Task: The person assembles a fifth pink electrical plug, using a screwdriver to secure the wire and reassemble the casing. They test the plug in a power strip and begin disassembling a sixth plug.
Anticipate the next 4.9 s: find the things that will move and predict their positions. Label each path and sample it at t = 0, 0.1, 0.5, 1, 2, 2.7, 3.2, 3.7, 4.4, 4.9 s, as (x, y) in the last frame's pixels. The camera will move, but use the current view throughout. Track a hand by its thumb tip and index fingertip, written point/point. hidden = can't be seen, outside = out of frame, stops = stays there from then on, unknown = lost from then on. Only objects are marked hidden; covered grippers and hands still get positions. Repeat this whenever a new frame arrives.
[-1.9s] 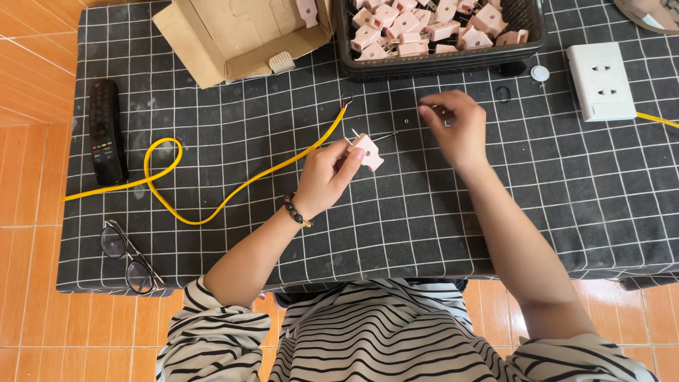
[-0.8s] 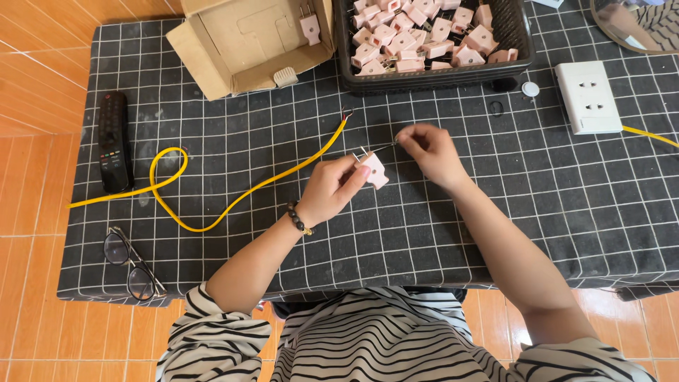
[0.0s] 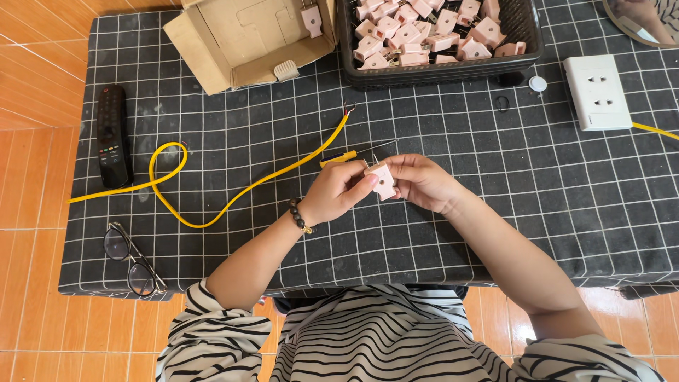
pink two-pin plug: (381, 180) (380, 180) (375, 172) (375, 166) (435, 105) (425, 111) (420, 114) (411, 124) stops
yellow-handled screwdriver: (351, 155) (351, 155) (351, 155) (351, 155) (360, 156) (361, 148) (363, 148) (367, 148) (359, 150) (357, 146)
left hand: (375, 174)/(369, 189) (374, 173)/(367, 188) (368, 165)/(361, 183) (369, 167)/(364, 180) (341, 146)/(351, 138) (360, 158)/(363, 142) (357, 156)/(364, 148) (363, 157)/(363, 151) (350, 151)/(354, 139) (350, 150)/(352, 133)
right hand: (382, 165)/(376, 175) (385, 164)/(377, 172) (382, 170)/(370, 168) (376, 183)/(369, 171) (428, 114)/(432, 110) (416, 124)/(424, 117) (409, 128)/(421, 121) (401, 136)/(420, 127) stops

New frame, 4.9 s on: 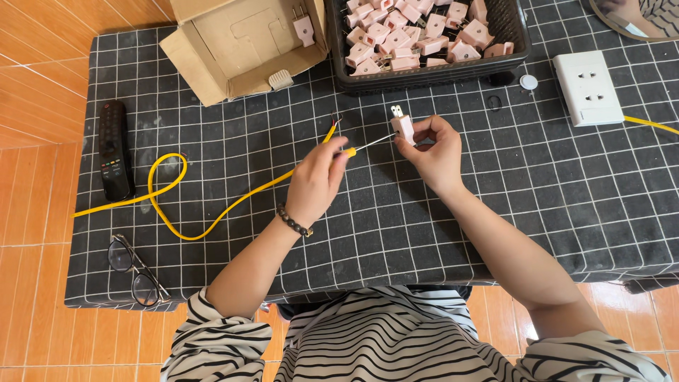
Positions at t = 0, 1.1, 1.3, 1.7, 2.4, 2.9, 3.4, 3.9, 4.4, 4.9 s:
pink two-pin plug: (403, 128) (404, 127) (407, 125) (407, 125) (407, 125) (406, 126) (410, 125) (404, 132) (401, 135) (419, 112)
yellow-handled screwdriver: (351, 152) (352, 152) (355, 153) (356, 153) (358, 153) (355, 155) (356, 156) (356, 165) (371, 158) (362, 152)
left hand: (345, 155)/(346, 139) (351, 159)/(354, 140) (347, 158)/(351, 140) (352, 161)/(357, 141) (350, 159)/(358, 139) (349, 161)/(345, 130) (351, 158)/(353, 143) (358, 171)/(362, 155) (356, 172)/(369, 156) (353, 166)/(358, 153)
right hand: (394, 141)/(410, 133) (395, 140)/(410, 131) (398, 137)/(412, 130) (399, 137)/(413, 129) (397, 138)/(413, 130) (396, 138)/(411, 131) (401, 136)/(419, 127) (399, 142)/(414, 133) (395, 147)/(412, 136) (413, 125)/(426, 115)

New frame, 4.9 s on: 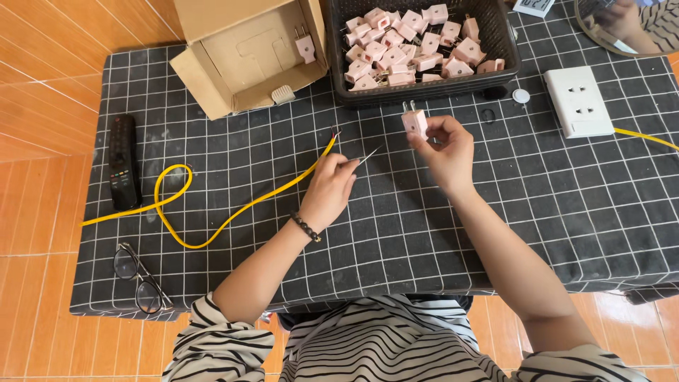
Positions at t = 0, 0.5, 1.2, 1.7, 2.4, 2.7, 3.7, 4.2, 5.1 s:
pink two-pin plug: (415, 124) (367, 171) (289, 43) (295, 53) stops
pink two-pin plug: hidden hidden hidden hidden hidden hidden hidden (393, 51) (412, 130)
yellow-handled screwdriver: (359, 161) (369, 173) (369, 173) (369, 173) (369, 173) (369, 173) (369, 173) (369, 173) (355, 169)
left hand: (353, 175)/(358, 163) (368, 178)/(364, 165) (287, 47)/(282, 38) (284, 55)/(282, 43) (358, 50)/(367, 38) (369, 68)/(370, 55) (364, 51)/(368, 64) (389, 66)/(385, 50) (336, 173)/(343, 168)
right hand: (409, 137)/(422, 127) (363, 189)/(365, 168) (370, 186)/(366, 184) (368, 191)/(365, 190) (370, 189)/(367, 187) (372, 186)/(368, 183) (375, 182)/(372, 179) (397, 152)/(389, 144) (425, 129)/(411, 99)

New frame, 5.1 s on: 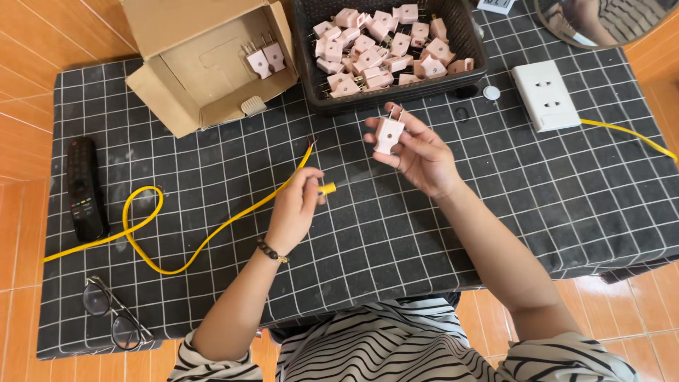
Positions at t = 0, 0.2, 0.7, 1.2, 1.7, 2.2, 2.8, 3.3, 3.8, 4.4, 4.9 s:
pink two-pin plug: (389, 135) (389, 134) (383, 140) (382, 144) (380, 150) (380, 146) (377, 148) (383, 146) (389, 136) (387, 140) (384, 142)
yellow-handled screwdriver: (330, 188) (321, 172) (330, 180) (327, 176) (323, 179) (324, 175) (323, 178) (328, 178) (338, 176) (335, 185) (336, 186)
left hand: (315, 183)/(322, 176) (320, 179)/(314, 170) (331, 188)/(328, 174) (329, 183)/(330, 167) (310, 176)/(321, 177) (319, 180)/(322, 171) (314, 175)/(326, 165) (325, 185)/(331, 171) (330, 181)/(341, 171) (336, 192)/(337, 176) (336, 194)/(337, 179)
right hand: (403, 133)/(386, 103) (403, 134)/(389, 102) (396, 141)/(377, 116) (386, 148)/(377, 123) (379, 160)/(375, 134) (379, 159)/(380, 130) (375, 162)/(376, 132) (381, 158)/(381, 129) (388, 144)/(385, 120) (400, 133)/(375, 125) (398, 138)/(375, 122)

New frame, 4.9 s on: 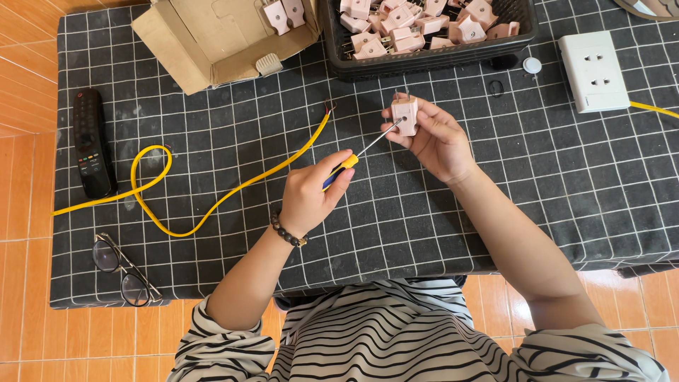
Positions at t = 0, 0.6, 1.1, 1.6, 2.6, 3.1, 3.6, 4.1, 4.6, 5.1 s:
yellow-handled screwdriver: (350, 161) (341, 149) (341, 154) (335, 152) (335, 147) (333, 150) (337, 146) stops
left hand: (349, 170)/(351, 154) (337, 156)/(342, 139) (338, 159)/(344, 147) (333, 160)/(335, 152) (330, 154)/(336, 146) (314, 141)/(331, 144) (337, 154)/(335, 132) (326, 145)/(334, 141) (319, 140)/(331, 139) (341, 155)/(336, 132)
right hand: (420, 112)/(395, 94) (406, 123)/(398, 97) (403, 136)/(404, 104) (396, 144)/(405, 105) (398, 133)/(405, 98) (393, 136)/(397, 104) (399, 130)/(400, 101) (396, 129)/(398, 101) (392, 128)/(394, 104) (394, 122)/(398, 100)

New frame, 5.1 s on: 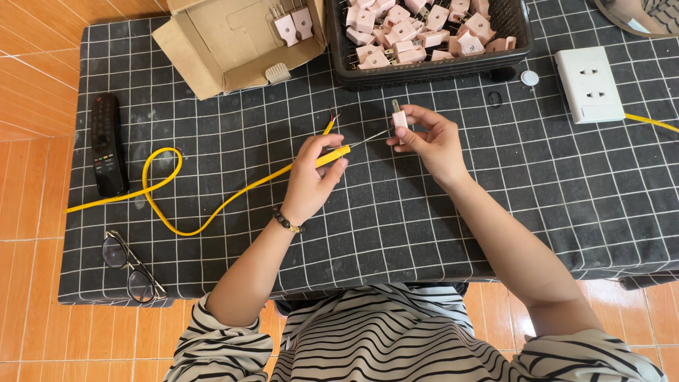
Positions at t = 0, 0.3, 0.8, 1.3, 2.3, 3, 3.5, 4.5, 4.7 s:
pink two-pin plug: (400, 123) (398, 127) (399, 123) (405, 123) (414, 124) (419, 120) stops
pink plug casing half: hidden hidden hidden hidden (381, 130) (380, 127) (407, 104) (432, 94) (433, 96)
right hand: (396, 129)/(400, 108) (394, 131)/(399, 110) (396, 129)/(399, 108) (401, 125)/(404, 107) (414, 123)/(416, 110) (390, 132)/(390, 124) (418, 109)/(420, 100) (420, 125)/(417, 114) (420, 118)/(421, 98)

